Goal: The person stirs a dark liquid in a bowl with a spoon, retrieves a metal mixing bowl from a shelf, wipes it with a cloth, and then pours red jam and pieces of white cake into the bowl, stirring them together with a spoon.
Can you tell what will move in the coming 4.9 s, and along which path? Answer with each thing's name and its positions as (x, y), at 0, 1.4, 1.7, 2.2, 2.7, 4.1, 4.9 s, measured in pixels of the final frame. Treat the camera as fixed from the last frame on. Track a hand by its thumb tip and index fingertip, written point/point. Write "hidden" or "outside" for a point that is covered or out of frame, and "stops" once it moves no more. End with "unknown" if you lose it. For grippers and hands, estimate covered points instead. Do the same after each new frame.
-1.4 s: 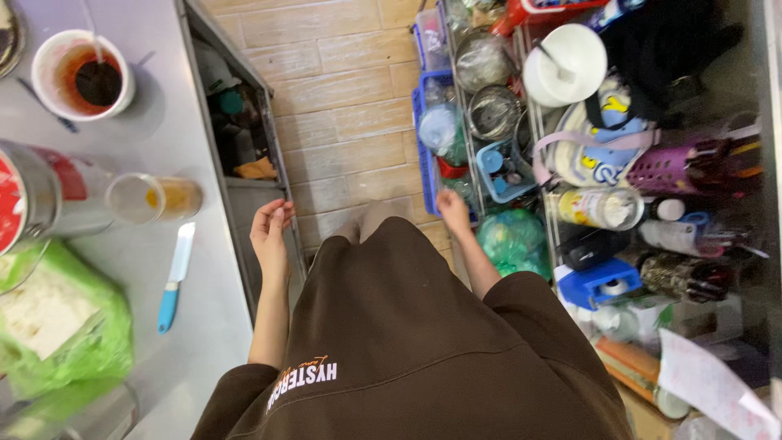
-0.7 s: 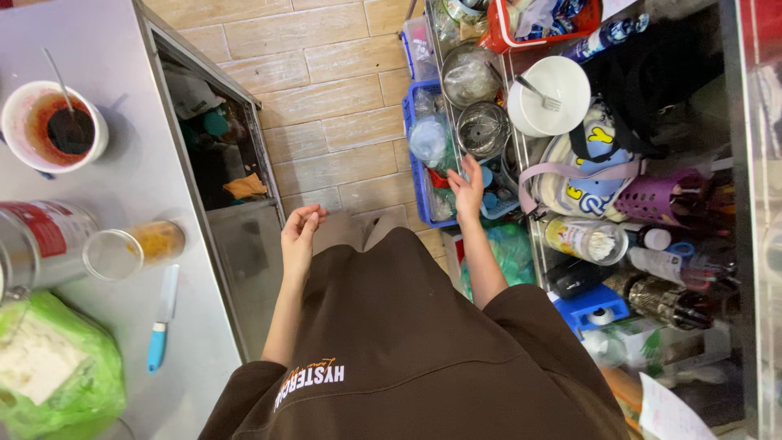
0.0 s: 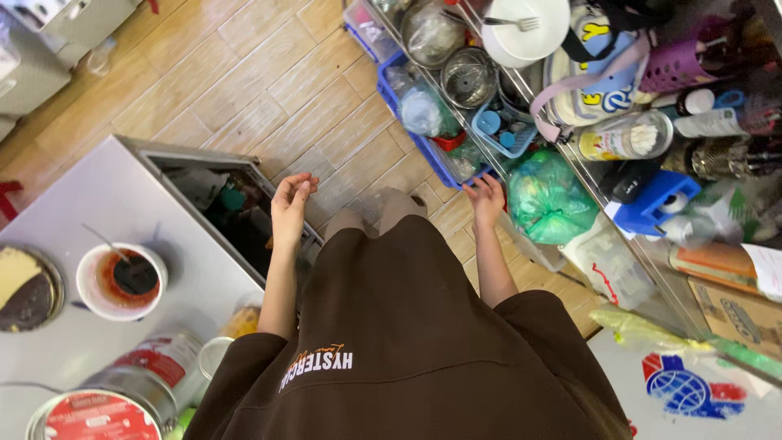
metal spoon: (108, 244) (108, 244) (108, 244) outside hidden outside outside
left hand: (306, 184)/(309, 177) (348, 124)/(344, 113) (348, 99)/(332, 92) (345, 63)/(337, 65) (346, 50)/(340, 56) (346, 36)/(338, 45) (352, 31)/(344, 41)
right hand: (481, 182)/(485, 169) (405, 33)/(402, 32) outside outside unknown

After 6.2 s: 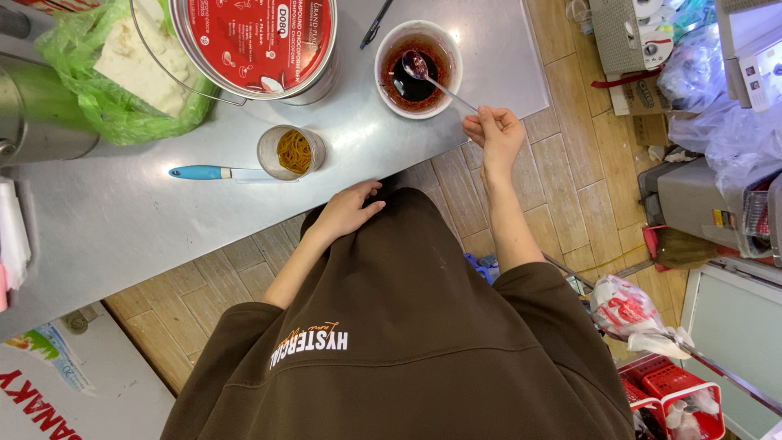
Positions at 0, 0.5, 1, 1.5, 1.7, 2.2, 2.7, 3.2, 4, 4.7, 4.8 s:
metal spoon: (442, 88) (449, 94) (452, 95) (470, 87) (474, 80) (433, 96) (458, 83) (474, 75) (436, 82) (442, 73) (439, 70)
left hand: (382, 205)/(378, 186) (380, 198)/(377, 178) (377, 128)/(379, 118) (364, 107)/(385, 114) (358, 116)/(380, 123) (355, 130)/(369, 125) stops
right hand: (485, 108)/(482, 112) (479, 110)/(477, 113) (481, 112)/(479, 114) (488, 107)/(489, 108) (484, 103)/(488, 104) (468, 103)/(466, 107) (489, 99)/(487, 99) (492, 96)/(494, 95) (466, 75)/(460, 79) (463, 61)/(456, 68) (460, 64)/(455, 67)

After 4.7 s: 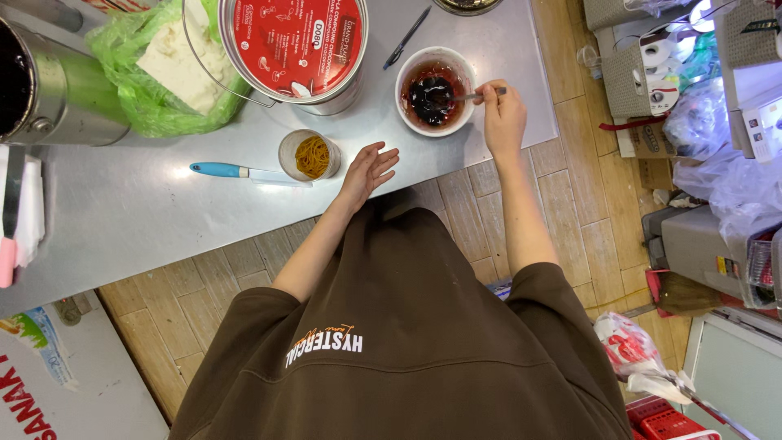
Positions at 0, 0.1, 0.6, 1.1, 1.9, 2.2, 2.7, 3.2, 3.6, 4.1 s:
metal spoon: (464, 97) (462, 93) (474, 102) (472, 107) (461, 122) (448, 125) (358, 159) (358, 159) (358, 159) hidden
left hand: (373, 149)/(384, 145) (372, 149)/(384, 145) (371, 147)/(384, 144) (371, 148)/(383, 143) (375, 147)/(389, 144) (368, 153)/(382, 151) (316, 134)/(329, 125) (306, 215)/(314, 207) (344, 263)/(348, 256) (391, 201)/(393, 196)
right hand: (482, 86)/(475, 91) (479, 88)/(474, 91) (488, 112)/(485, 104) (502, 110)/(490, 105) (479, 127)/(476, 122) (470, 117)/(468, 112) (408, 201)/(422, 195) (366, 337)/(368, 330) (394, 321)/(397, 315) (412, 267)/(424, 261)

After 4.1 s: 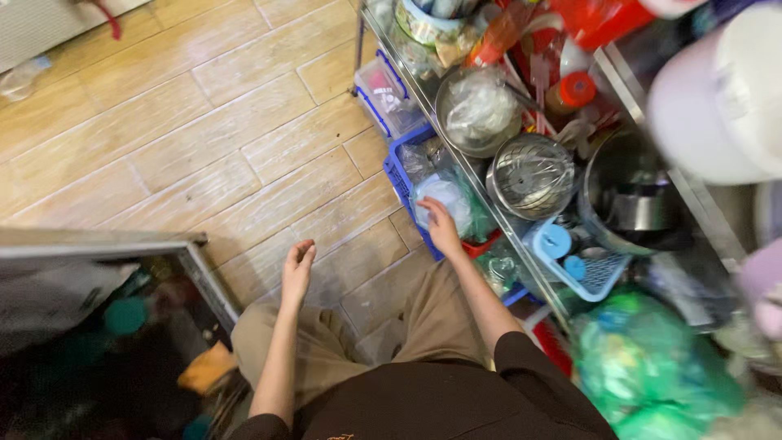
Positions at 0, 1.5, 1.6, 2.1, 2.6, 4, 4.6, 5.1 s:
steel mixing bowl: (633, 196) (633, 196) (633, 196) (633, 196) (633, 196) (633, 196) (509, 118) (393, 198)
small steel pot: (641, 199) (499, 89) (500, 88) (484, 94) (509, 117) hidden hidden (601, 225)
left hand: (312, 251)/(312, 245) (297, 248)/(293, 236) (295, 247)/(290, 235) (292, 257)/(287, 245) (290, 256)/(286, 243) (291, 257)/(286, 244) (297, 263)/(293, 251) (357, 270)/(344, 249)
right hand: (430, 215)/(418, 196) (463, 128)/(491, 130) (463, 124)/(491, 127) (454, 129)/(473, 127) (470, 134)/(490, 127) (570, 120)/(571, 110) (530, 154)/(549, 135) (461, 243)/(476, 205)

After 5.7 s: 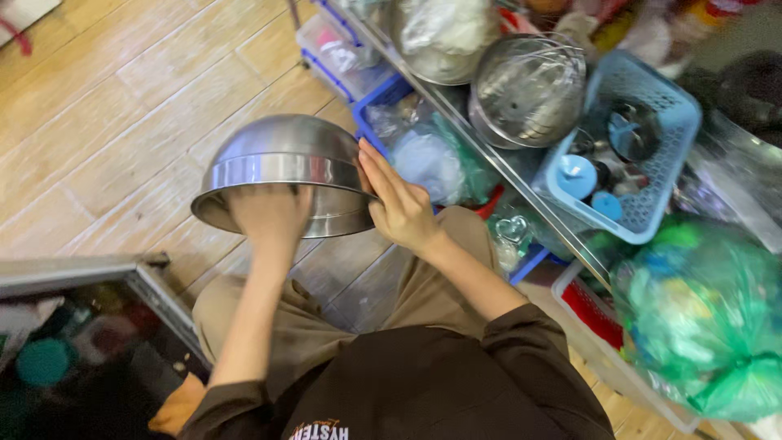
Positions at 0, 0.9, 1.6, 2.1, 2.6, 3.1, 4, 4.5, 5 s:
steel mixing bowl: (287, 174) (320, 183) (329, 173) (247, 333) (230, 340) outside outside outside outside
left hand: (316, 182)/(295, 169) (341, 211)/(327, 200) (340, 282)/(331, 271) (364, 336)/(328, 275) outside (226, 412)/(157, 419) outside outside outside
right hand: (381, 190)/(366, 153) (397, 190)/(390, 160) (409, 155)/(407, 134) (303, 271)/(236, 242) (279, 279)/(264, 255) outside (207, 431)/(205, 419) outside outside

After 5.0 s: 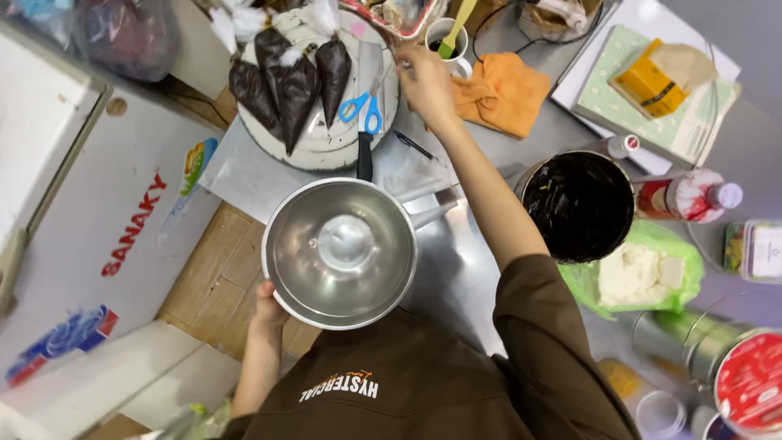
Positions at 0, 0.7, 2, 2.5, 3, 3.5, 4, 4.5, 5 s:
steel mixing bowl: (340, 253) (302, 147) (258, 255) (280, 246) (266, 257) (298, 244) (339, 193) (369, 177) (391, 156)
cream wiping cloth: hidden hidden hidden (368, 3) outside outside (413, 102) (445, 149) (375, 153)
left hand: (272, 281)/(301, 258) (281, 154)/(325, 144) (201, 307)/(224, 250) (214, 297)/(240, 251) (211, 313)/(232, 265) (236, 297)/(262, 256) (274, 241)/(303, 218) (296, 214)/(333, 193) (340, 212)/(327, 143)
right hand: (397, 68)/(396, 54) (544, 273)/(545, 259) outside outside/(390, 5) (374, 15)/outside outside (416, 130)/(408, 99) (426, 169)/(429, 145) (390, 179)/(381, 151)

